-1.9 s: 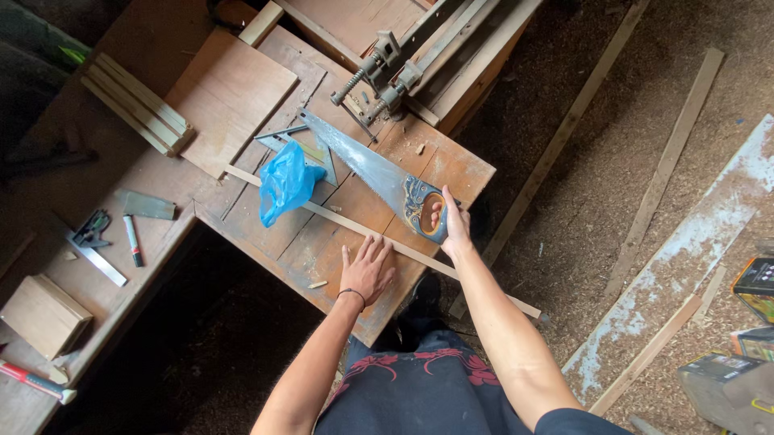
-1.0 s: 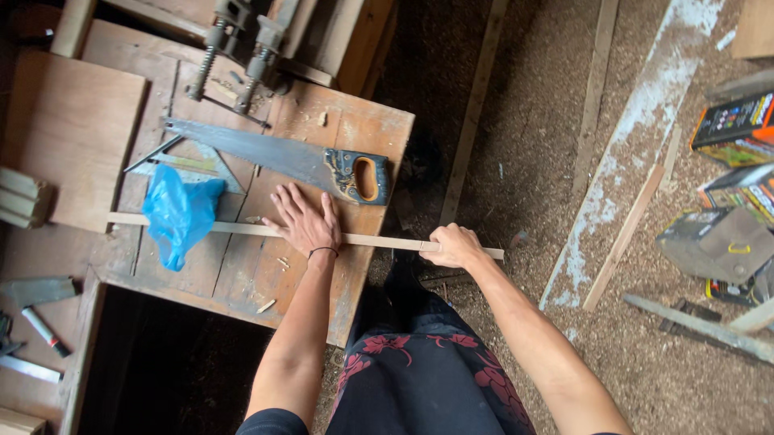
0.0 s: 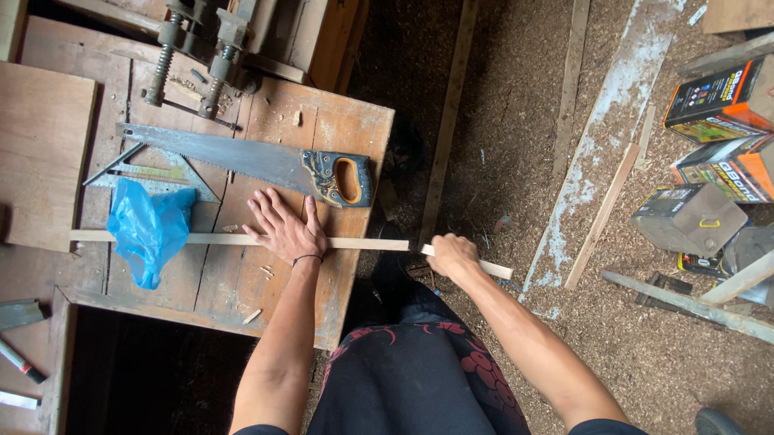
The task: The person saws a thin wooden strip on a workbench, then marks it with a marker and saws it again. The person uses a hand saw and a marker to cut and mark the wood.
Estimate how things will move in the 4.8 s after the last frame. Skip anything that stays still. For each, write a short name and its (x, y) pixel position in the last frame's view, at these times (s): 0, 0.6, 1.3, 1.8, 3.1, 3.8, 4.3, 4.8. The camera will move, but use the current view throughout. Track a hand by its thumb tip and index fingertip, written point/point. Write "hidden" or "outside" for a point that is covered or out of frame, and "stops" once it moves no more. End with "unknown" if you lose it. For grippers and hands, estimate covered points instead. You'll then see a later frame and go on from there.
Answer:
long thin wooden strip: (239, 239) (253, 239) (296, 214) stops
short wooden strip piece: (467, 261) (409, 240) (279, 302) (211, 419) outside outside outside outside
left hand: (310, 197)/(268, 187) (306, 211)/(263, 197) (298, 301)/(296, 299) (234, 414)/(240, 397) outside outside outside outside
right hand: (438, 257)/(444, 254) (379, 232)/(385, 230) (265, 299)/(253, 271) (189, 425)/(162, 408) (73, 431)/(81, 425) outside outside outside

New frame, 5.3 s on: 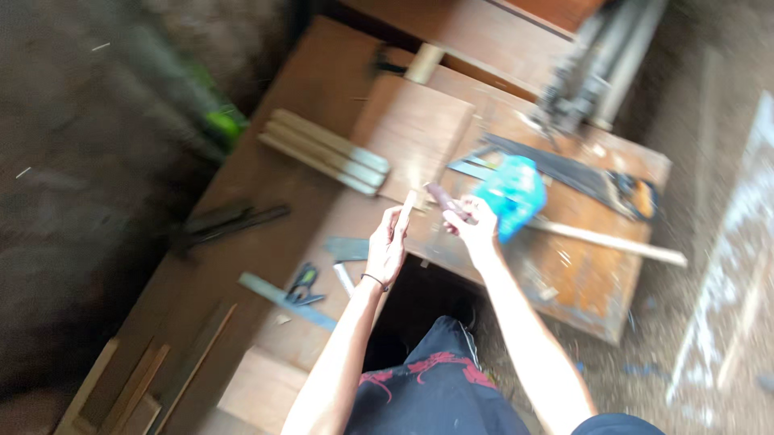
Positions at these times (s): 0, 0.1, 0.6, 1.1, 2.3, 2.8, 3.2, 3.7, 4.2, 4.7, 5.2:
short wooden strip piece: (403, 220) (441, 226) (574, 263) (634, 280) (587, 280) (595, 285) (605, 284) (652, 232) (614, 250) (630, 265) (619, 266)
reddish-brown sandpaper roll: (447, 202) (488, 210) (640, 268) (668, 279) (629, 288) (642, 289) (663, 285) (698, 235) (679, 248) (678, 246) (667, 241)
left hand: (405, 219)/(406, 215) (446, 225)/(445, 219) (582, 265)/(574, 262) (657, 281)/(632, 276) (601, 286)/(587, 282) (616, 289)/(601, 284) (630, 292)/(617, 281) (678, 239)/(658, 229) (642, 255)/(624, 245) (659, 269)/(639, 257) (644, 271)/(622, 259)
right hand: (449, 215)/(459, 201) (492, 227)/(500, 207) (626, 277)/(630, 254) (669, 278)/(652, 257) (627, 291)/(615, 277) (635, 292)/(621, 277) (657, 290)/(639, 272) (699, 242)/(688, 218) (688, 242)/(666, 221) (670, 237)/(651, 220) (661, 242)/(653, 227)

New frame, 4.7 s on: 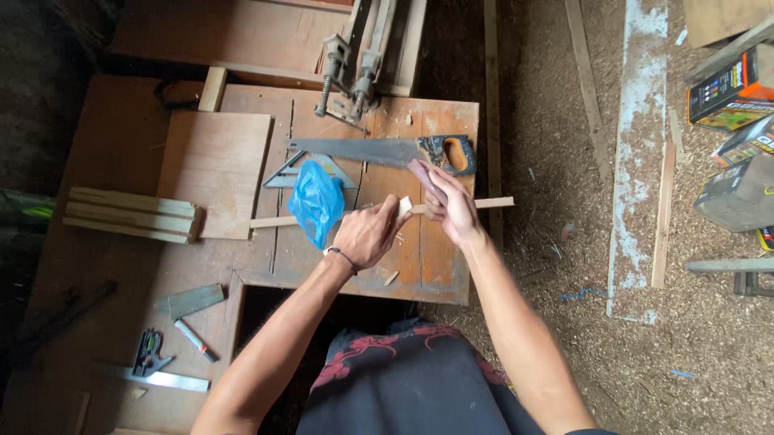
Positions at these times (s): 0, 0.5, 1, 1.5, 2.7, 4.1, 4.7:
short wooden strip piece: (382, 221) (382, 225) (383, 231) (375, 231) (360, 240) (354, 210) (372, 222)
reddish-brown sandpaper roll: (427, 180) (427, 176) (422, 202) (404, 220) (390, 224) (423, 199) (403, 209)
left hand: (407, 214)/(391, 209) (401, 220)/(387, 216) (400, 226)/(388, 223) (393, 229)/(385, 212) (383, 232)/(375, 223) (313, 209)/(319, 205) (385, 224)/(373, 222)
right hand: (420, 174)/(405, 162) (427, 178)/(420, 166) (416, 200)/(411, 191) (415, 223)/(408, 204) (403, 226)/(392, 211) (390, 217)/(420, 168) (409, 213)/(397, 198)

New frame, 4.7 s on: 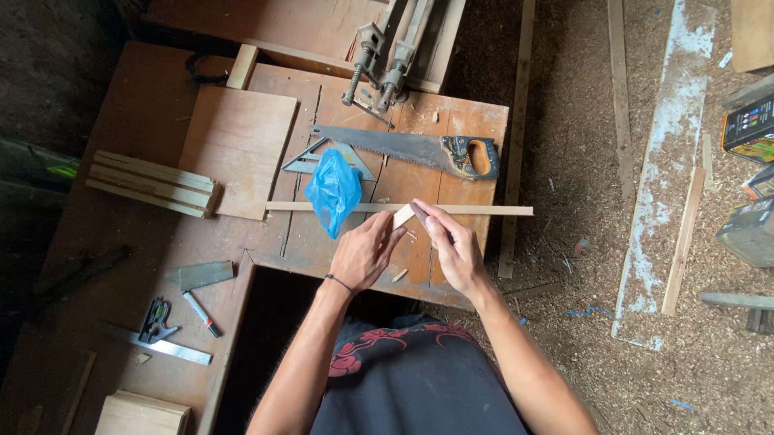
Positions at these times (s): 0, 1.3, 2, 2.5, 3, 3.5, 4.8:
long thin wooden strip: (393, 208) (393, 208) (393, 208) (393, 208) (423, 213) (423, 217) (411, 223)
short wooden strip piece: (389, 226) (323, 231) (431, 221) (502, 242) (520, 224) (518, 225) (506, 225)
reddish-brown sandpaper roll: (422, 216) (410, 207) (504, 247) (574, 259) (578, 234) (569, 234) (560, 222)
left hand: (403, 230)/(391, 226) (310, 221)/(316, 218) (408, 217)/(408, 211) (476, 251)/(486, 214) (495, 225)/(498, 215) (497, 224)/(494, 216) (484, 234)/(484, 207)
right hand: (428, 222)/(417, 204) (408, 206)/(403, 209) (469, 243)/(489, 244) (542, 253)/(560, 257) (551, 231)/(563, 229) (547, 231)/(558, 232) (538, 223)/(551, 222)

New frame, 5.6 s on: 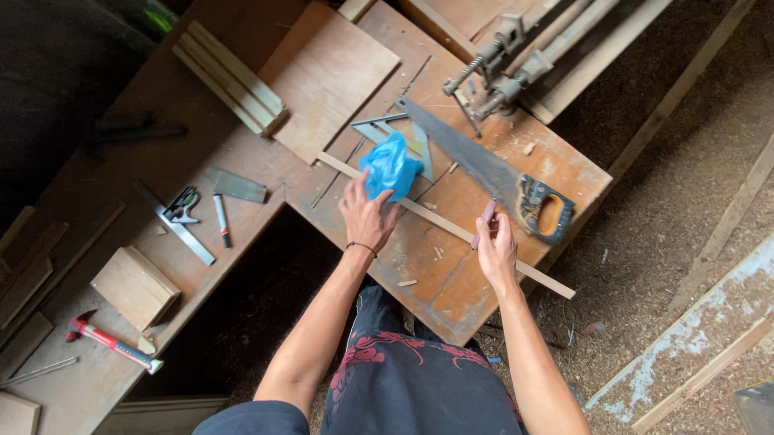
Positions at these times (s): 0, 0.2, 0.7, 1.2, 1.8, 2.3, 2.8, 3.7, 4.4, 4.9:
reddish-brown sandpaper roll: (484, 221) (460, 207) (394, 183) (332, 214) (336, 213) stops
white marker pen: (221, 220) (221, 220) (221, 220) (225, 231) (345, 182) (519, 285) (536, 308) (574, 297) (541, 303) (523, 286)
left hand: (395, 211)/(391, 192) (385, 204)/(370, 176) (271, 208)/(265, 200) (232, 245)/(217, 242) (331, 202)/(335, 190) (497, 291)/(483, 285) (505, 302)/(481, 294) (562, 297)/(548, 298) (500, 266)/(505, 244) (508, 259)/(511, 248)
right hand: (479, 220)/(483, 224) (450, 210)/(457, 209) (376, 186)/(391, 177) (318, 220)/(330, 208) (340, 179)/(350, 178) (523, 271)/(512, 279) (536, 293)/(532, 301) (559, 280)/(556, 294) (534, 286)/(537, 285) (518, 274)/(530, 282)

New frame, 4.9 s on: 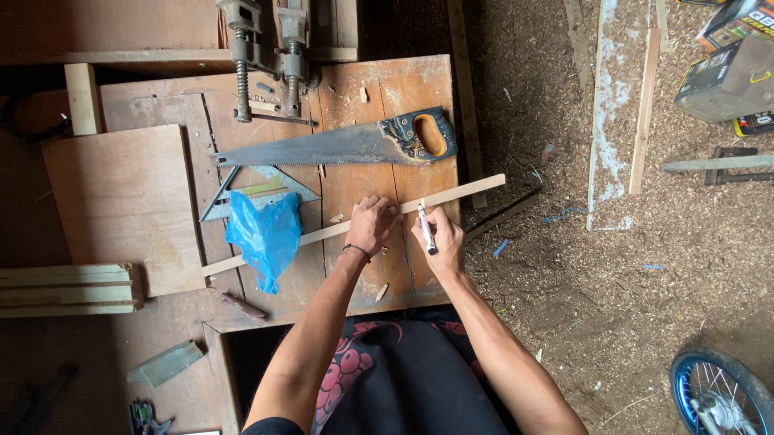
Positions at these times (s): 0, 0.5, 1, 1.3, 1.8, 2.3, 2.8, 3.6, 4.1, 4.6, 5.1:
long thin wooden strip: (351, 226) (351, 226) (351, 226) (351, 226) (351, 226) (351, 226) (351, 226) (351, 226) (351, 226) (351, 226) (363, 236)
short wooden strip piece: (463, 191) (463, 191) (463, 191) (463, 191) (463, 191) (463, 191) (463, 191) (463, 191) (463, 191) (463, 202) (430, 213)
white marker pen: (427, 230) (425, 224) (423, 223) (423, 223) (424, 224) (434, 243) (435, 243) (404, 257) (427, 264) (405, 243) (420, 218)
left hand: (399, 216)/(394, 206) (399, 216)/(395, 206) (397, 214)/(393, 206) (397, 214)/(394, 205) (398, 214)/(395, 207) (399, 218)/(394, 203) (374, 232)/(382, 217) (368, 255)/(371, 268) (396, 262)/(403, 273) (385, 248)/(401, 262) (418, 242)/(406, 232)
right hand: (416, 221)/(429, 221) (414, 218)/(427, 214) (412, 215)/(426, 214) (413, 216)/(425, 214) (413, 217)/(427, 215) (421, 234)/(435, 238) (417, 233)/(419, 239) (384, 257)/(392, 263) (402, 270)/(413, 278) (473, 225)/(465, 188) (445, 220)/(438, 209)

